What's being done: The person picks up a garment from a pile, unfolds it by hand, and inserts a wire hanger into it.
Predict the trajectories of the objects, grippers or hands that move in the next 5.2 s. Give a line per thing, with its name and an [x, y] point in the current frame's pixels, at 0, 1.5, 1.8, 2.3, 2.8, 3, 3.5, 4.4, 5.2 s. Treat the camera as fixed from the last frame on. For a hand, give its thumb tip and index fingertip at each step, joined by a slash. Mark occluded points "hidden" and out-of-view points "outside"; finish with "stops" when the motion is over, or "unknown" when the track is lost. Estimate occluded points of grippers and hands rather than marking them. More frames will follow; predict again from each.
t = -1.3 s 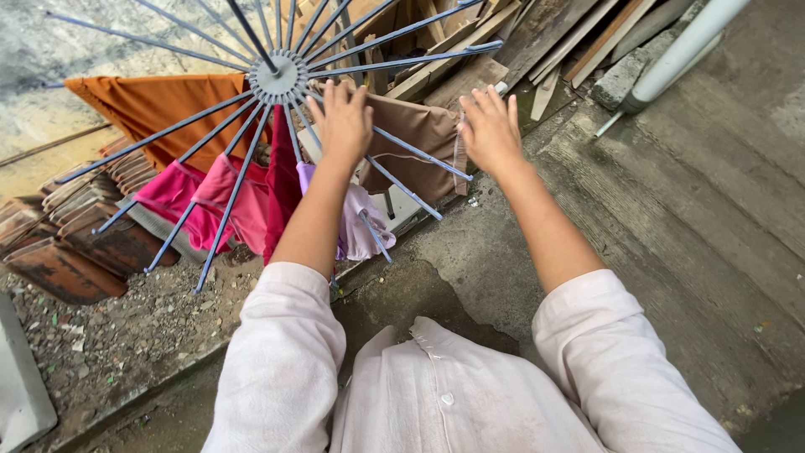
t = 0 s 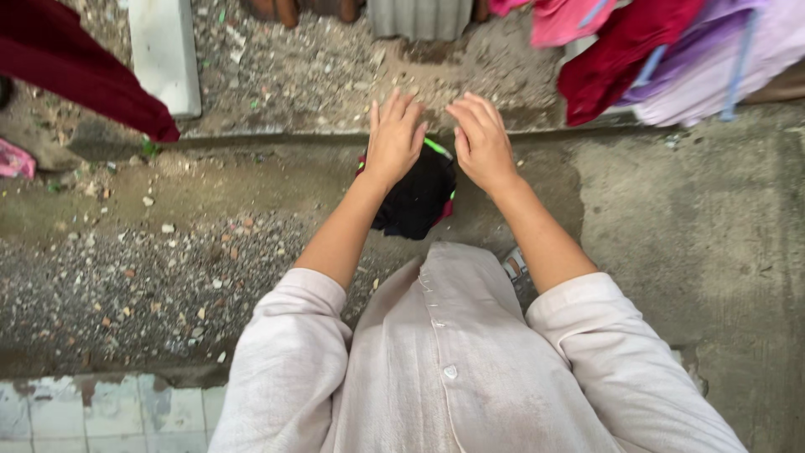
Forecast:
black garment: [419, 191] [419, 191] [397, 207] [402, 197] [387, 174] [380, 162] [392, 217] [411, 164] [377, 171]
left hand: [422, 127]/[421, 109] [384, 172]/[396, 181] [389, 182]/[399, 194] [368, 196]/[368, 173] [319, 146]/[325, 130] [299, 101]/[287, 121] [402, 103]/[385, 117] [393, 106]/[390, 97] [375, 133]/[366, 111]
right hand: [460, 132]/[452, 110] [402, 217]/[419, 178] [409, 212]/[408, 201] [445, 156]/[434, 146] [489, 78]/[488, 50] [471, 101]/[464, 93] [393, 145]/[402, 85] [431, 61]/[449, 35] [419, 86]/[414, 97]

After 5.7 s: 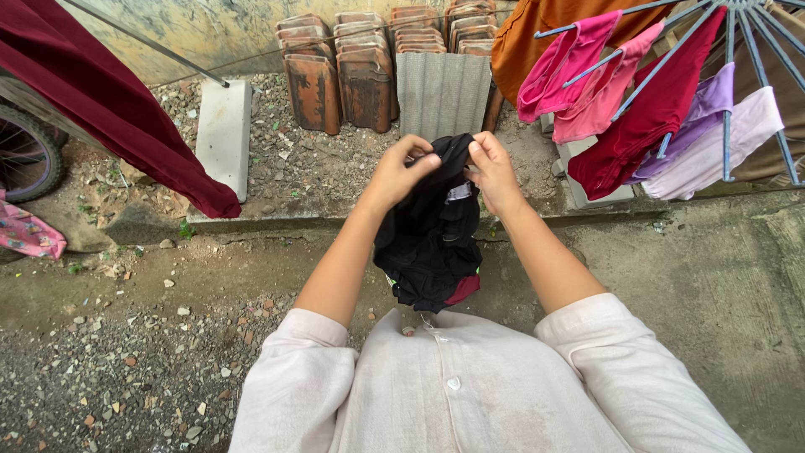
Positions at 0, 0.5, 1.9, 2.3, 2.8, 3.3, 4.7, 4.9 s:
black garment: [434, 208] [436, 210] [447, 221] [449, 223] [451, 224] [438, 209] [444, 188] [430, 193]
left hand: [433, 163]/[427, 154] [430, 155]/[428, 159] [438, 174]/[433, 182] [440, 182]/[438, 175] [435, 172]/[439, 169] [408, 142]/[407, 153] [412, 116]/[428, 119] [346, 104]/[362, 102]
right hand: [472, 143]/[470, 149] [463, 145]/[464, 141] [501, 133]/[502, 125] [471, 164]/[474, 168] [462, 155]/[466, 158] [476, 159]/[476, 176] [473, 205]/[471, 186] [483, 193]/[485, 181]

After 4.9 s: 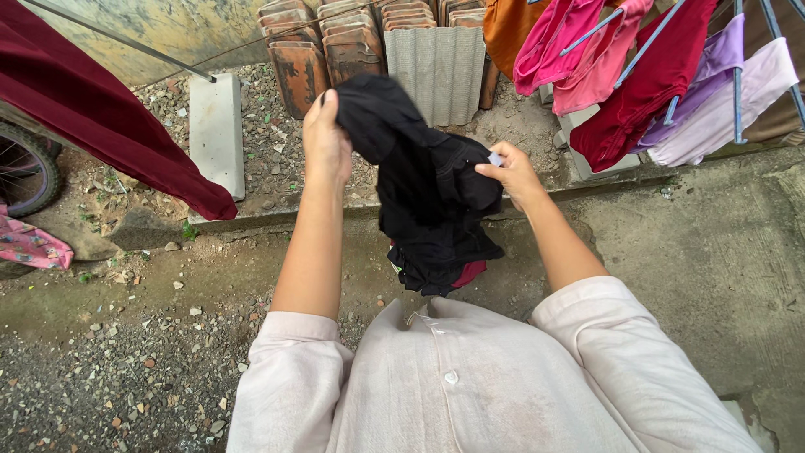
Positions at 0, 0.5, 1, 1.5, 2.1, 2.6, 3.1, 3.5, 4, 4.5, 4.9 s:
black garment: [425, 176] [430, 187] [444, 174] [448, 189] [435, 188] [456, 202] [483, 197] [464, 216] [445, 209] [450, 205] [471, 219]
left hand: [329, 92]/[346, 87] [400, 149]/[374, 113] [429, 113]/[438, 120] [419, 143]/[403, 125] [419, 126]/[432, 121] [448, 174]/[418, 132] [462, 178]/[458, 164] [446, 154]/[443, 154] [432, 136]/[429, 148] [416, 145]/[412, 140] [448, 203]/[450, 196]
right hand: [480, 172]/[481, 159] [476, 149]/[468, 143] [468, 157]/[490, 102] [500, 123]/[474, 125] [490, 156]/[490, 149] [476, 147]/[479, 156] [505, 140]/[505, 151] [484, 183]/[496, 169] [474, 199]/[468, 197] [489, 150]/[478, 156] [528, 146]/[516, 144]

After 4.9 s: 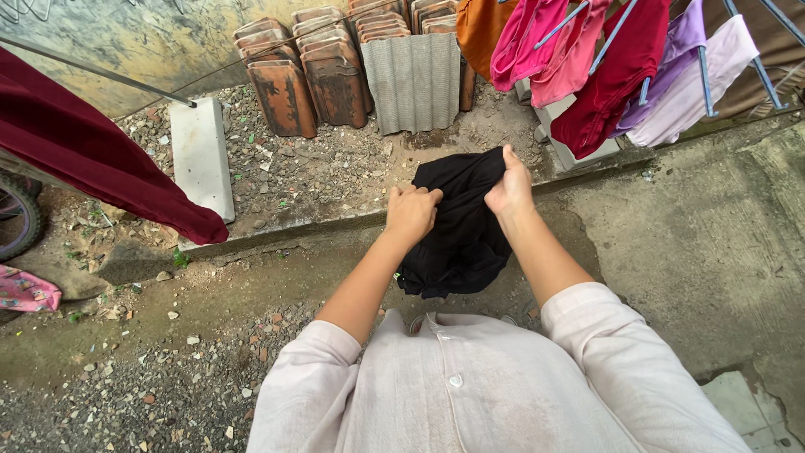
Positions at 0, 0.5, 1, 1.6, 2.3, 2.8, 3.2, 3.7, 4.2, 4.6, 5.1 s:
black garment: [459, 220] [451, 216] [446, 221] [443, 225] [454, 227] [447, 222] [449, 227] [442, 232] [447, 227] [438, 219] [437, 224]
left hand: [435, 207]/[437, 201] [443, 182]/[436, 181] [451, 184]/[434, 176] [422, 177]/[435, 175] [452, 196]/[444, 189] [453, 168]/[443, 177] [446, 197]/[441, 195] [448, 183]/[442, 190] [444, 196]/[436, 189] [425, 140]/[423, 158] [425, 150]/[430, 155]
right hand: [506, 144]/[495, 143] [493, 149]/[486, 160] [473, 160]/[475, 173] [459, 173]/[465, 179] [470, 161]/[465, 173] [476, 180]/[490, 167] [488, 156]/[487, 166] [462, 194]/[461, 173] [473, 164]/[473, 148] [461, 199]/[478, 156] [459, 200]/[464, 175]

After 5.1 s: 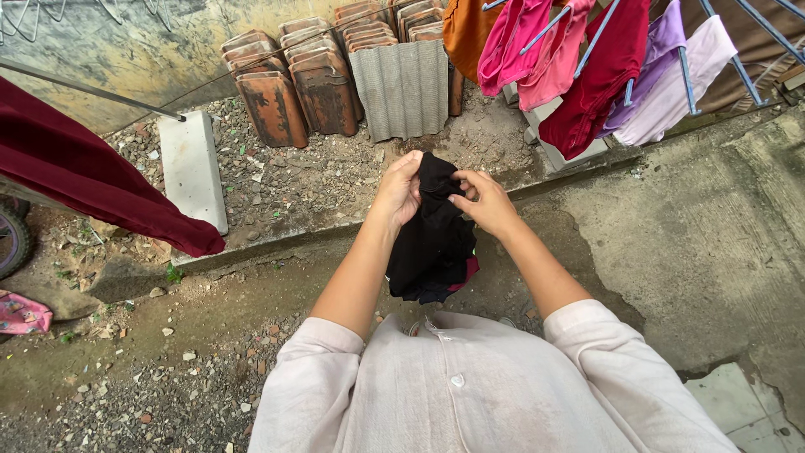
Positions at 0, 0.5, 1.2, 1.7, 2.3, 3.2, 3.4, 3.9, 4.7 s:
black garment: [431, 226] [438, 215] [447, 218] [451, 218] [445, 223] [445, 213] [442, 212] [439, 218] [453, 223]
left hand: [416, 153]/[422, 159] [414, 160]/[403, 163] [425, 208]/[433, 186] [420, 183]/[422, 186] [438, 195]/[436, 190] [438, 189]/[436, 168] [420, 172]/[414, 168] [406, 152]/[407, 159] [438, 208]/[462, 197]
right hand: [452, 202]/[456, 177] [475, 184]/[478, 173] [494, 173]/[486, 168] [495, 166]/[480, 167] [477, 170]/[457, 173] [481, 159]/[469, 155] [494, 162]/[477, 156] [470, 160]/[468, 162] [488, 149]/[481, 151]

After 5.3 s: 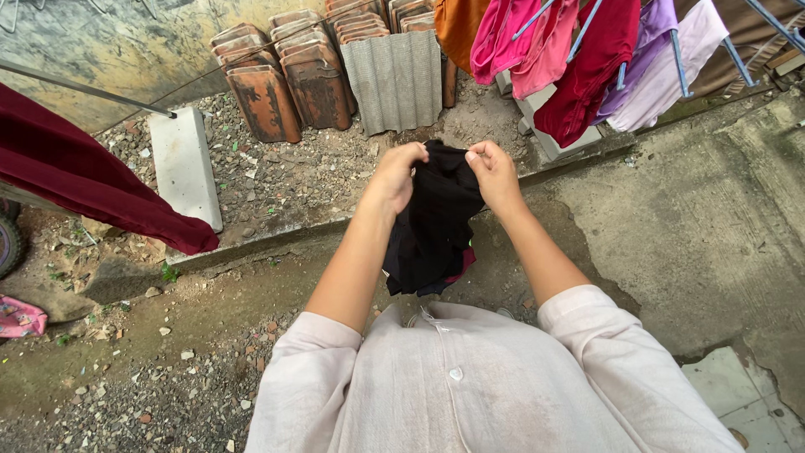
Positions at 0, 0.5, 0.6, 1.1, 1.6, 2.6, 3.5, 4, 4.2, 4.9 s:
black garment: [435, 214] [438, 214] [438, 218] [438, 212] [449, 201] [434, 183] [453, 129] [432, 171] [443, 150] [465, 175]
left hand: [429, 157]/[431, 163] [428, 154]/[428, 158] [445, 161]/[425, 164] [414, 146]/[426, 147] [435, 196]/[435, 166] [394, 142]/[402, 146] [401, 181]/[407, 179] [413, 85]/[422, 91] [409, 145]/[410, 125] [416, 179]/[416, 180]
right hand: [467, 155]/[464, 157] [461, 163]/[466, 158] [462, 156]/[463, 157] [464, 156]/[466, 146] [492, 116]/[495, 124] [490, 138]/[493, 125] [533, 70]/[525, 43] [444, 157]/[450, 143] [464, 130]/[464, 121] [519, 123]/[501, 123]

